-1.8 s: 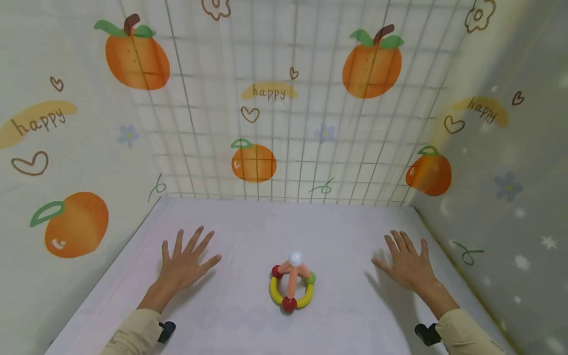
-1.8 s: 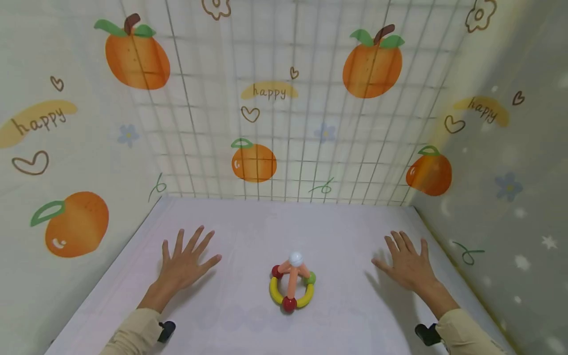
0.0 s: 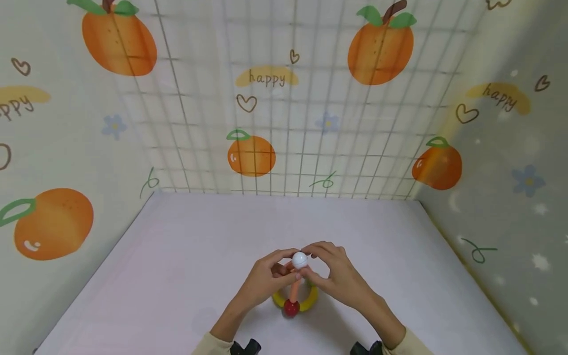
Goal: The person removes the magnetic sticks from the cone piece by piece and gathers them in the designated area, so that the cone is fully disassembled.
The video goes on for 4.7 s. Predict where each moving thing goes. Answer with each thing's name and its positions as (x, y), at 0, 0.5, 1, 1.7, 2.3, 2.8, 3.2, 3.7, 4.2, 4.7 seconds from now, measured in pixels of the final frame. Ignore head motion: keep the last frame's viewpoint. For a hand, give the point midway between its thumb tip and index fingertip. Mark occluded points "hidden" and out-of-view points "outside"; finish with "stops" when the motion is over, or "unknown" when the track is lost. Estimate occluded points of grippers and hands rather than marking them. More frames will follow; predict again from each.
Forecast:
white magnetic ball: (299, 260) (296, 259) (299, 251) (334, 243) (339, 250) stops
straight pink magnetic stick: (303, 269) (303, 269) (303, 269) (303, 269) (303, 269) (303, 269) (303, 269) (301, 267) (314, 264) (326, 266)
right hand: (299, 263) (292, 262) (295, 254) (330, 245) (337, 251) (332, 249) (302, 264) (297, 265) (313, 262) (332, 262)

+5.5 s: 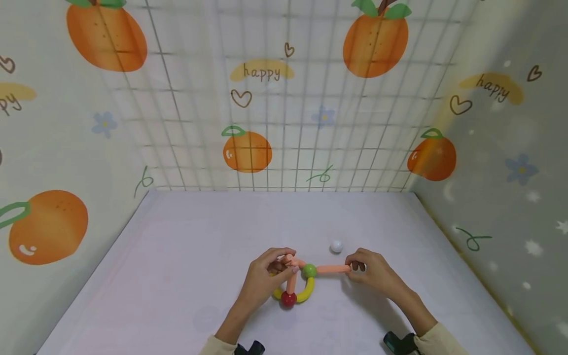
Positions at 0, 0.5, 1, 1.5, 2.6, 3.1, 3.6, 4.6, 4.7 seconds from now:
straight pink magnetic stick: (288, 258) (288, 260) (288, 259) (290, 258) (264, 255) (255, 259) (254, 265) stops
left hand: (295, 259) (294, 259) (294, 259) (294, 257) (257, 248) (243, 254) (240, 266) (280, 277) (284, 284)
right hand: (345, 270) (344, 275) (333, 268) (308, 267) (306, 270) (305, 271) (306, 270) (302, 258) (298, 259)

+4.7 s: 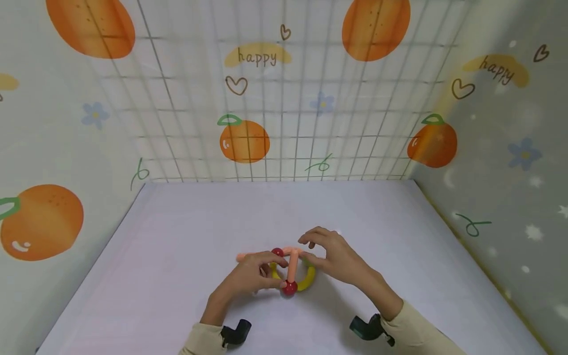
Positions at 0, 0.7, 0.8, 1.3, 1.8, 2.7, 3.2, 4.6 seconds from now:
straight pink magnetic stick: (293, 266) (295, 271) (298, 271) (307, 252) (339, 226) (344, 243) (343, 243) (336, 242)
left hand: (284, 274) (290, 288) (290, 288) (290, 286) (290, 286) (291, 285) (291, 285) (312, 260)
right hand: (298, 250) (295, 262) (298, 262) (312, 243) (345, 228) (353, 242) (352, 243) (333, 266)

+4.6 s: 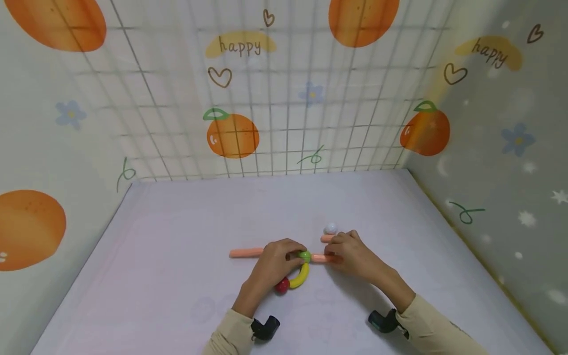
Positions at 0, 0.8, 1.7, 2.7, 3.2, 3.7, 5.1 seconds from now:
straight pink magnetic stick: (327, 259) (335, 245) (334, 245) hidden hidden hidden (343, 245)
straight pink magnetic stick: (247, 253) (247, 253) (247, 253) (239, 254) hidden hidden (280, 286)
red magnetic ball: (281, 285) (281, 285) (281, 285) (281, 283) (286, 279) (291, 272) (289, 238)
green magnetic ball: (304, 256) (303, 255) (302, 255) (303, 256) (299, 247) (290, 239) (258, 232)
curved yellow magnetic stick: (301, 276) (301, 276) (301, 276) (300, 275) (302, 266) (299, 254) (273, 230)
curved yellow magnetic stick: hidden hidden hidden (269, 277) (270, 275) (272, 274) (285, 256)
left hand: (304, 256) (302, 255) (301, 255) (300, 253) (297, 248) (289, 239) (259, 232)
right hand: (326, 261) (337, 247) (336, 245) (318, 254) (319, 257) (318, 260) (304, 268)

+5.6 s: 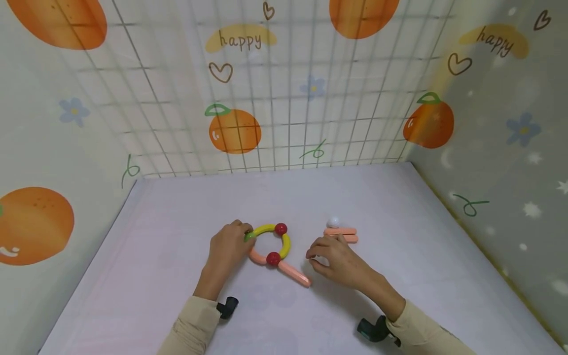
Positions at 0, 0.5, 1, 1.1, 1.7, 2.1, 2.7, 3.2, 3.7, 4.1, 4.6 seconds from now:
straight pink magnetic stick: (295, 274) (299, 263) (302, 252) (301, 253) (298, 252) (299, 255) (332, 238) (335, 243) (334, 242) (332, 242) (337, 243)
red magnetic ball: (280, 229) (269, 229) (262, 230) stops
green magnetic ball: (248, 237) (244, 245) (246, 254) hidden hidden hidden hidden hidden hidden hidden hidden
curved yellow magnetic stick: (264, 228) (253, 234) stops
curved yellow magnetic stick: (286, 247) (280, 241) (276, 237) stops
curved pink magnetic stick: (256, 256) (257, 263) (265, 266) (265, 266) hidden hidden hidden hidden hidden hidden hidden
left hand: (250, 236) (243, 244) (252, 249) (267, 249) (280, 255) (280, 254) (279, 253) (279, 253) (279, 253) (278, 253) (271, 257)
right hand: (307, 261) (306, 254) (307, 252) (305, 252) (302, 253) (304, 256) (334, 242) (341, 244) (341, 242) (337, 244) (304, 250)

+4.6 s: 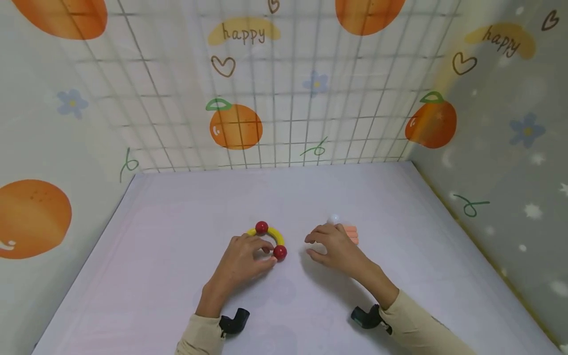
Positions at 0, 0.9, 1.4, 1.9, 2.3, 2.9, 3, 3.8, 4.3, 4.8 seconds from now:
red magnetic ball: (280, 252) (281, 252) (291, 245) (329, 219) (348, 213) (347, 217) stops
green magnetic ball: hidden hidden hidden hidden hidden hidden hidden (249, 249) (256, 255) (265, 253)
curved yellow magnetic stick: (276, 235) (276, 235) (276, 235) (276, 235) (276, 235) (276, 235) (276, 235) (276, 235) (282, 230) (283, 224)
curved pink magnetic stick: hidden (268, 263) (271, 265) (272, 264) (272, 264) (272, 264) (272, 265) (269, 264) (276, 262) (281, 257)
left hand: (272, 255) (273, 260) (276, 262) (276, 262) (276, 262) (276, 262) (276, 262) (262, 250) (256, 255) (266, 253)
right hand: (305, 248) (278, 255) (288, 249) (327, 221) (346, 215) (344, 218) (344, 218) (334, 220) (299, 246) (285, 255)

